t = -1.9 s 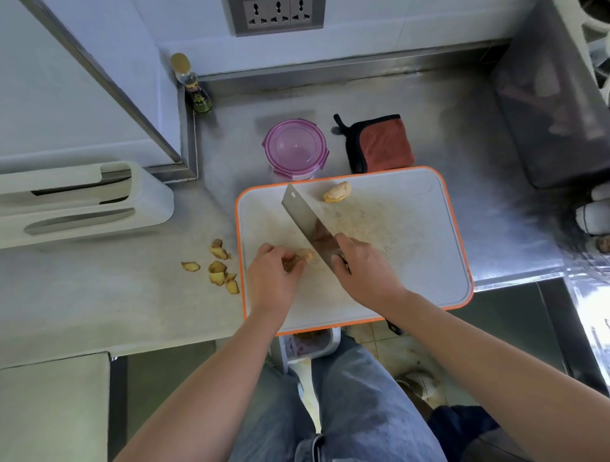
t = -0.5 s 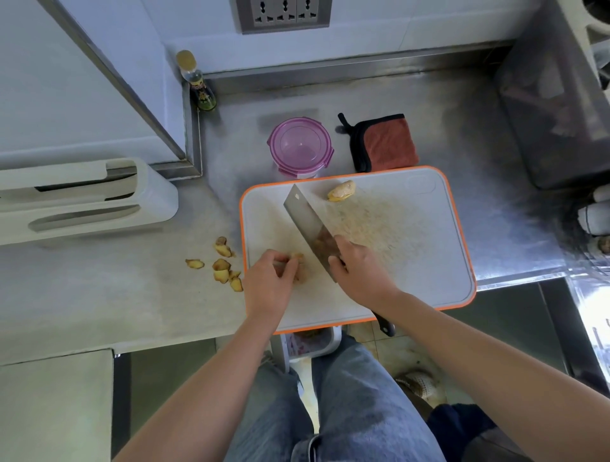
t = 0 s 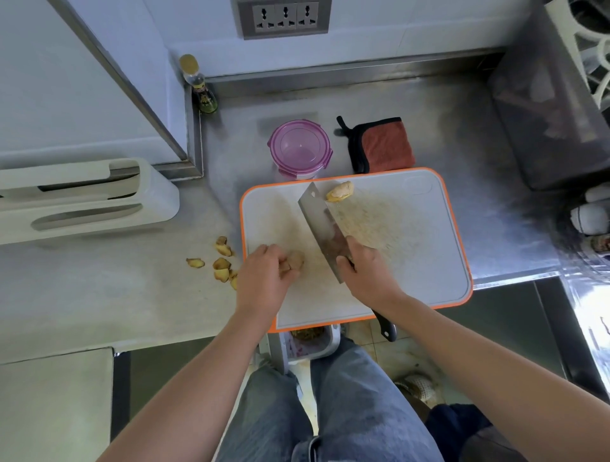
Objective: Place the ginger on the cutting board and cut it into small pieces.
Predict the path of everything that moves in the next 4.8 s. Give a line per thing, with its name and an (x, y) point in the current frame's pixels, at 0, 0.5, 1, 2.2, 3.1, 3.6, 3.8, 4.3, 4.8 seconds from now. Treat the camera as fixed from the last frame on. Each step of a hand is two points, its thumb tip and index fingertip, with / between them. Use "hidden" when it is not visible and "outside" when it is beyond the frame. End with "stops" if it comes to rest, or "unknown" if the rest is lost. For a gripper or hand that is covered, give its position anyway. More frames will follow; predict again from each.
steel cleaver with black handle: (327, 233) (305, 240) (299, 244) (305, 241) (289, 238) (310, 225) (308, 245) (346, 233) (293, 235)
knobby brown ginger piece: (292, 261) (295, 270) (296, 268) (303, 264) (305, 263) (300, 267) (296, 269) (270, 258) (204, 289)
small ginger trimmings: hidden hidden hidden hidden hidden hidden hidden (318, 245) (272, 256)
left hand: (296, 269)/(284, 261) (296, 260)/(289, 271) (293, 262)/(286, 269) (303, 264)/(305, 258) (303, 262)/(304, 262) (296, 273)/(298, 262) (296, 272)/(296, 260) (275, 263)/(266, 265) (208, 290)/(200, 296)
right hand: (342, 254)/(343, 256) (323, 263)/(320, 258) (317, 266)/(319, 264) (335, 254)/(338, 257) (318, 256)/(312, 247) (333, 246)/(336, 249) (337, 260)/(345, 264) (366, 262)/(366, 260) (304, 268)/(304, 260)

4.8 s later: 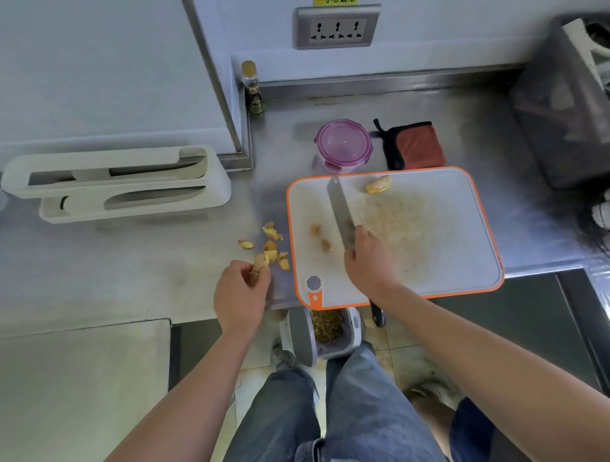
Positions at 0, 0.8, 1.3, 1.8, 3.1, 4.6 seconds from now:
steel cleaver with black handle: (343, 217) (296, 233) (333, 220) (387, 207) (358, 200) (366, 209)
knobby brown ginger piece: (258, 266) (235, 285) (285, 262) (348, 230) (321, 238) (361, 235)
small ginger trimmings: (320, 238) (275, 238) hidden hidden hidden hidden
left hand: (263, 266)/(254, 272) (241, 284)/(229, 286) (294, 264)/(282, 265) (352, 231)/(342, 234) (325, 239)/(316, 238) (363, 239)/(363, 233)
right hand: (353, 247)/(352, 241) (306, 266)/(307, 260) (348, 245)/(347, 247) (408, 233)/(411, 235) (382, 222)/(379, 224) (390, 229)/(391, 231)

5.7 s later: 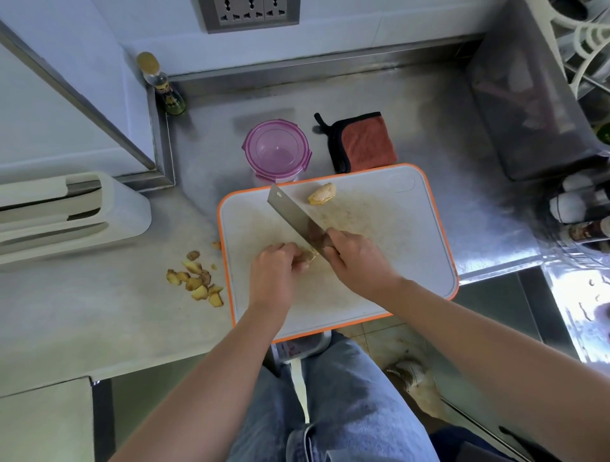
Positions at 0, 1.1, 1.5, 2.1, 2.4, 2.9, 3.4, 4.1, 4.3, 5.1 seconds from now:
steel cleaver with black handle: (302, 222) (289, 231) (301, 226) (299, 238) (285, 233) (294, 221) (298, 238) (287, 235) stops
left hand: (302, 264)/(302, 259) (302, 265)/(305, 262) (301, 265)/(299, 259) (305, 261)/(302, 260) (298, 264)/(299, 264) (299, 263)/(295, 259) (301, 263)/(299, 261) (298, 268)/(299, 264) (298, 266)/(300, 263) (295, 273)/(290, 264)
right hand: (328, 246)/(330, 245) (317, 257)/(318, 252) (327, 249)/(329, 247) (326, 261)/(327, 257) (314, 259)/(312, 254) (322, 244)/(325, 248) (326, 261)/(329, 259) (316, 260)/(314, 246) stops

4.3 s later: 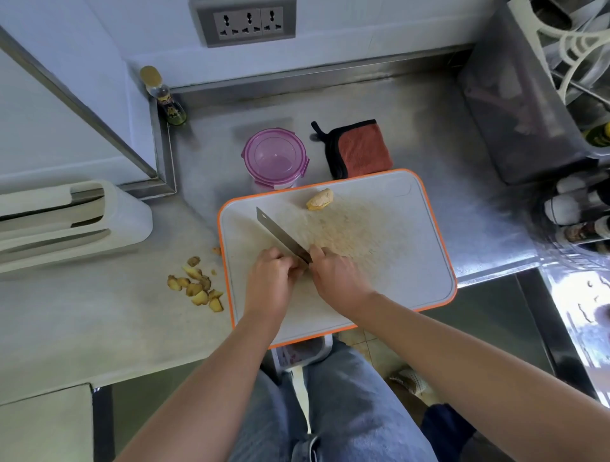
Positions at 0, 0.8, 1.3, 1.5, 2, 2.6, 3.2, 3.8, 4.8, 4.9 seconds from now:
steel cleaver with black handle: (285, 238) (284, 237) (289, 239) (292, 227) (288, 233) (295, 247) (283, 241) (281, 234) (284, 243) (284, 242)
knobby brown ginger piece: (296, 268) (299, 263) (288, 272) (285, 262) (290, 265) stops
left hand: (297, 270)/(299, 267) (294, 277)/(289, 269) (292, 273)/(283, 272) (289, 267)/(288, 257) (290, 270)/(289, 263) (293, 266)/(290, 265) (292, 276)/(286, 270) (291, 274)/(283, 268) (291, 270)/(283, 260) (291, 271)/(283, 262)
right hand: (317, 265)/(314, 257) (316, 262)/(313, 253) (318, 260)/(317, 253) (316, 249)/(319, 246) (314, 255)/(319, 257) (327, 268)/(324, 263) (315, 265)/(312, 258) (308, 258)/(312, 256) (331, 267)/(307, 244) (331, 266)/(310, 246)

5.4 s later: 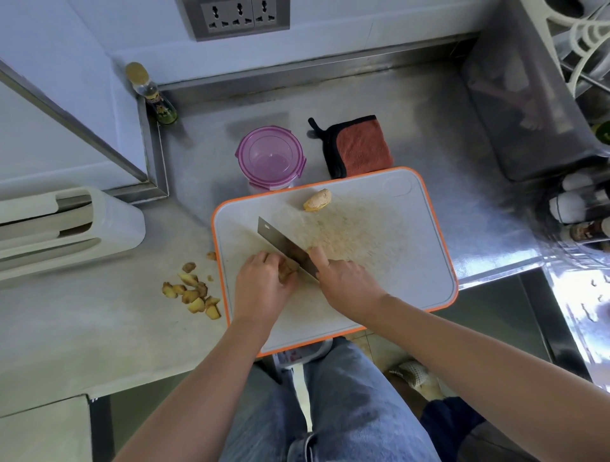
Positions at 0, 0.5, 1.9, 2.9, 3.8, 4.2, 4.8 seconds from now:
steel cleaver with black handle: (289, 249) (277, 237) (286, 257) (283, 248) (270, 234) (284, 243) (294, 242)
knobby brown ginger piece: (287, 270) (278, 281) (289, 276) (287, 278) (284, 267) (280, 276) (284, 276)
left hand: (293, 275)/(281, 268) (285, 288)/(275, 280) (294, 274)/(287, 277) (293, 284)/(281, 280) (282, 270)/(275, 274) (286, 275)/(277, 270) (291, 281)/(279, 271)
right hand: (327, 270)/(315, 253) (307, 258)/(306, 247) (334, 281)/(312, 260) (313, 270)/(312, 256) (307, 263)/(300, 250) (311, 268)/(311, 254) (318, 267)/(320, 256)

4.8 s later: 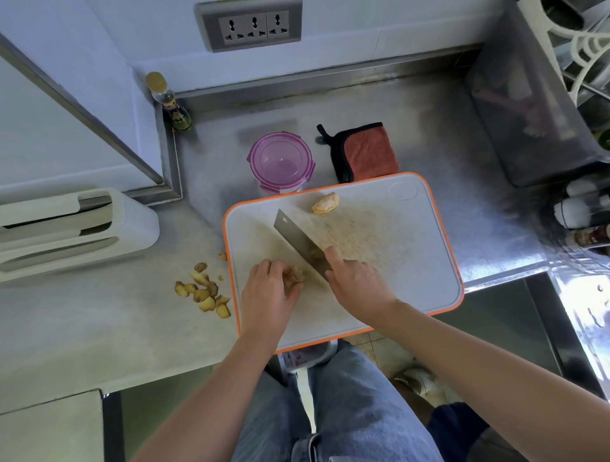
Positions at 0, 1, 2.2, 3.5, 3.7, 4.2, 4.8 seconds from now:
steel cleaver with black handle: (303, 244) (292, 260) (275, 250) (288, 256) (289, 257) (289, 254) (285, 253)
right hand: (327, 268)/(328, 258) (337, 284)/(316, 265) (312, 273)/(303, 260) (321, 280)/(316, 267) (324, 280)/(316, 266) (326, 277)/(314, 266) (315, 276)/(308, 259)

